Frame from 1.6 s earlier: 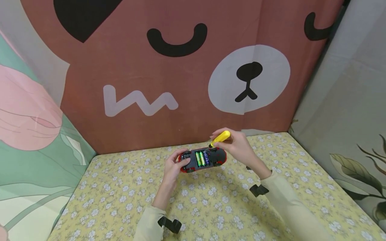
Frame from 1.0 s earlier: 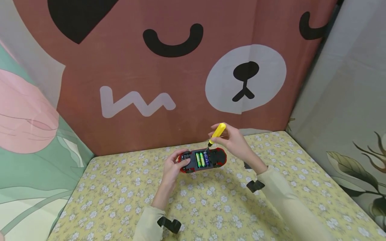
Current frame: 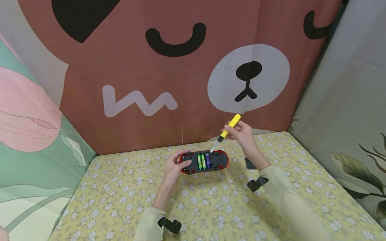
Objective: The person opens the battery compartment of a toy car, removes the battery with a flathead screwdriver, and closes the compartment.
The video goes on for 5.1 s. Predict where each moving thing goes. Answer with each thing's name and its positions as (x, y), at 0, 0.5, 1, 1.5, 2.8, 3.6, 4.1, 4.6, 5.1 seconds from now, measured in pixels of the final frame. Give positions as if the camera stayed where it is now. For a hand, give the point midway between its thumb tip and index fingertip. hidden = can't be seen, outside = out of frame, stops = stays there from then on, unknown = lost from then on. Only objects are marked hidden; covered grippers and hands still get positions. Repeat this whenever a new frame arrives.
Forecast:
yellow-handled screwdriver: (227, 131) (242, 132) (255, 139) (267, 146) (269, 162) stops
right hand: (228, 125) (243, 125) (258, 130) (268, 136) (271, 156) (261, 138) (245, 132) (227, 131) (211, 140)

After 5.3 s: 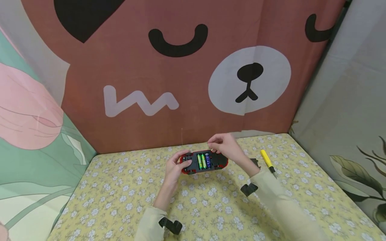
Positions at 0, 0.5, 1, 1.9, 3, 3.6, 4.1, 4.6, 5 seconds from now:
green battery: (200, 161) (200, 161) (200, 162) (200, 163) (201, 163) (201, 162) (200, 161) (207, 151) (219, 148)
right hand: (209, 145) (205, 152) (201, 156) (200, 157) (202, 157) (203, 158) (200, 156) (208, 146) (219, 141)

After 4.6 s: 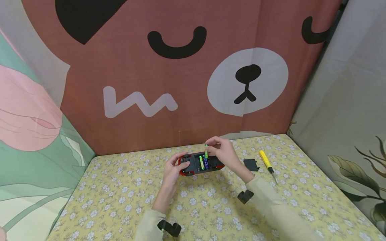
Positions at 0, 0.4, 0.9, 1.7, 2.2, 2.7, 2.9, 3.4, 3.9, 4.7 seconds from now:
green battery: (206, 152) (218, 149) (229, 149) (235, 154) (237, 159) (237, 165) (237, 167) stops
right hand: (207, 147) (218, 142) (229, 142) (236, 148) (237, 153) (237, 159) (237, 161) (237, 163) (236, 165) (234, 150)

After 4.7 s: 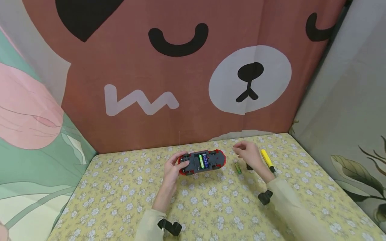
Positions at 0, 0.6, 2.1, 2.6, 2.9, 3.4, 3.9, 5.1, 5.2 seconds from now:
right hand: (235, 149) (221, 146) (204, 159) (204, 162) stops

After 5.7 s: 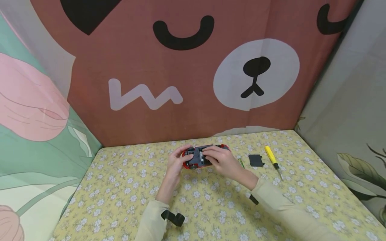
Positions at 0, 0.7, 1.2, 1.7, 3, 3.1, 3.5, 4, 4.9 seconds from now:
green battery: hidden (217, 148) (227, 142) (235, 141) (246, 147) (246, 148) (246, 154) (247, 159) (245, 162)
right hand: (206, 156) (217, 142) (228, 135) (236, 133) (246, 137) (246, 139) (247, 145) (246, 150) (245, 155)

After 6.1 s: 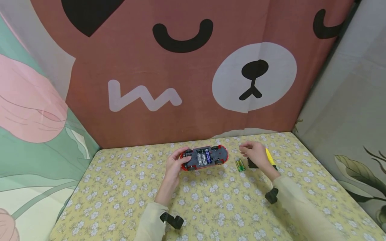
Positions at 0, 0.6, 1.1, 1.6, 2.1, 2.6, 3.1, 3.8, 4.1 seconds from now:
right hand: (242, 147) (231, 143) (220, 145) (213, 148) (210, 151) stops

